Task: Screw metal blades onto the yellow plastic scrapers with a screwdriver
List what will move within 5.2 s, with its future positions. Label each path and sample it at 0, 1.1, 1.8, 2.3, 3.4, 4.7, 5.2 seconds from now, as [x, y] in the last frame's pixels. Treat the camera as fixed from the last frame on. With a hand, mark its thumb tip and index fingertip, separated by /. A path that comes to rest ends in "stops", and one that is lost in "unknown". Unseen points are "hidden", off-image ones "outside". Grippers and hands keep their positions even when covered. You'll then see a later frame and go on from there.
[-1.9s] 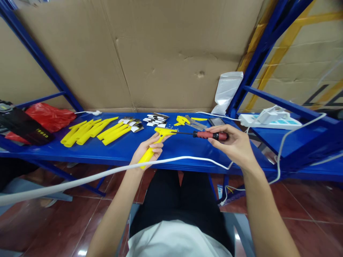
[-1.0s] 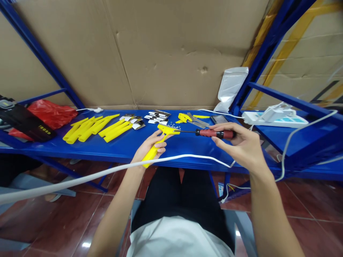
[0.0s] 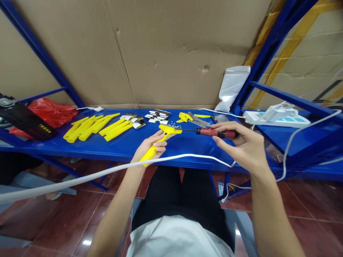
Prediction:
red and black screwdriver: [211, 132] [213, 133] [213, 133] [214, 133] [218, 137] [220, 133] [220, 133]
left hand: [164, 134]/[166, 126] [165, 134]/[164, 128] [172, 136]/[167, 129] [170, 135]/[166, 128] [176, 141]/[170, 131] stops
right hand: [214, 138]/[215, 132] [215, 138]/[217, 131] [216, 138]/[217, 131] [216, 139]/[218, 131] [219, 141]/[218, 134] [215, 138]/[226, 126] [213, 134]/[227, 124]

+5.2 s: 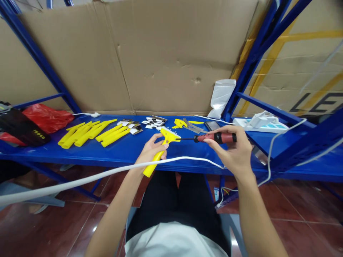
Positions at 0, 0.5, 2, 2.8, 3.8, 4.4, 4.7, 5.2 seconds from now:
red and black screwdriver: [211, 138] [206, 137] [203, 141] [204, 140] [204, 138] [199, 138] [199, 140] [200, 136]
right hand: [205, 139]/[216, 131] [206, 139]/[212, 131] [212, 138]/[219, 147] [211, 138]/[213, 134] [206, 141]/[214, 134] [199, 144]/[203, 131] [198, 142]/[204, 135] [197, 141]/[204, 130]

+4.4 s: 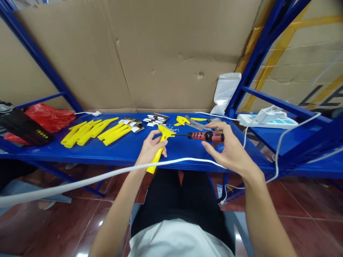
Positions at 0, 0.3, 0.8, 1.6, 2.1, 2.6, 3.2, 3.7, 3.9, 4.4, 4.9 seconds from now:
yellow plastic scraper: [160, 146] [160, 146] [159, 146] [159, 146] [160, 147] [159, 146] [158, 146] [159, 146] [160, 146] [159, 146] [151, 141]
red and black screwdriver: [203, 136] [203, 137] [203, 133] [203, 133] [205, 132] [203, 133] [202, 132] [204, 134] [205, 134] [204, 133] [201, 127]
left hand: [171, 141]/[164, 133] [171, 142]/[164, 133] [170, 141]/[162, 132] [169, 140]/[162, 132] [170, 141]/[163, 133] [170, 141]/[163, 133] [169, 140]/[161, 132] [171, 141]/[163, 133] [172, 142]/[163, 133] [168, 140]/[161, 131] [156, 135]/[149, 127]
right hand: [202, 141]/[206, 128] [202, 140]/[208, 132] [201, 138]/[207, 127] [200, 135]/[208, 128] [204, 136]/[211, 124] [199, 134]/[208, 129] [204, 135]/[208, 127] [203, 134]/[211, 131] [204, 134]/[213, 133] [204, 131]/[210, 133] [202, 130]/[203, 124]

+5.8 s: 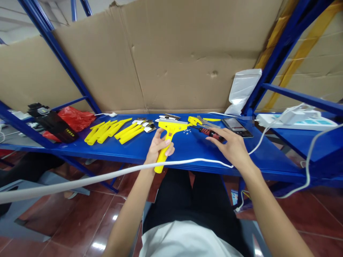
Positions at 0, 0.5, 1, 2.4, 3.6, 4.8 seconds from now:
red and black screwdriver: [209, 133] [220, 122] [215, 128] [250, 208] [208, 200] hidden
left hand: [171, 141]/[166, 130] [174, 138]/[169, 128] [174, 136]/[170, 128] [173, 134]/[171, 122] [174, 135]/[173, 124] [177, 138]/[174, 128]
right hand: [208, 136]/[208, 128] [221, 131]/[225, 120] [216, 136]/[218, 124] [229, 213]/[227, 199] [202, 205]/[199, 199] unknown

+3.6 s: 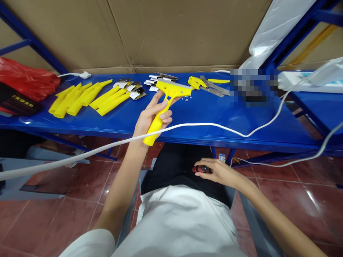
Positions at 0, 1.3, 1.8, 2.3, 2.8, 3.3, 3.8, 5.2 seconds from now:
yellow plastic scraper: [163, 111] [164, 118] [168, 119] [175, 122] [175, 123] [174, 123] [175, 123] [162, 112]
red and black screwdriver: [202, 169] hidden hidden [326, 92] [239, 93] [241, 95] [243, 95] [275, 58]
left hand: [168, 102]/[167, 84] [173, 106]/[169, 92] [176, 107]/[171, 93] [182, 111]/[179, 97] [179, 113]/[179, 100] [179, 112]/[179, 100] [180, 111]/[179, 99] [169, 101]/[168, 91]

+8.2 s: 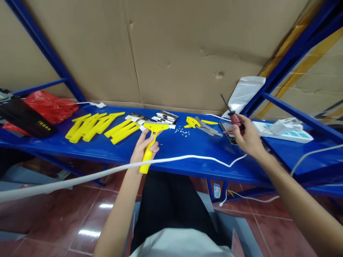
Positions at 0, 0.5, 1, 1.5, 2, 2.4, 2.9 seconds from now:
yellow plastic scraper: [151, 145] [141, 142] [142, 142] [153, 147] [157, 147] [165, 148] [180, 147]
red and black screwdriver: [234, 119] [168, 129] [168, 135] [248, 123] [238, 125] [228, 111] [197, 117]
left hand: [156, 136]/[151, 128] [142, 134]/[137, 128] [146, 133]/[138, 122] [158, 143]/[152, 132] [164, 144]/[157, 132] [174, 142]/[169, 134] [192, 140]/[184, 133]
right hand: [231, 126]/[233, 116] [161, 145]/[166, 138] [167, 143]/[170, 138] [233, 129]/[237, 127] [230, 131]/[239, 132] [214, 120]/[223, 118] [186, 130]/[194, 125]

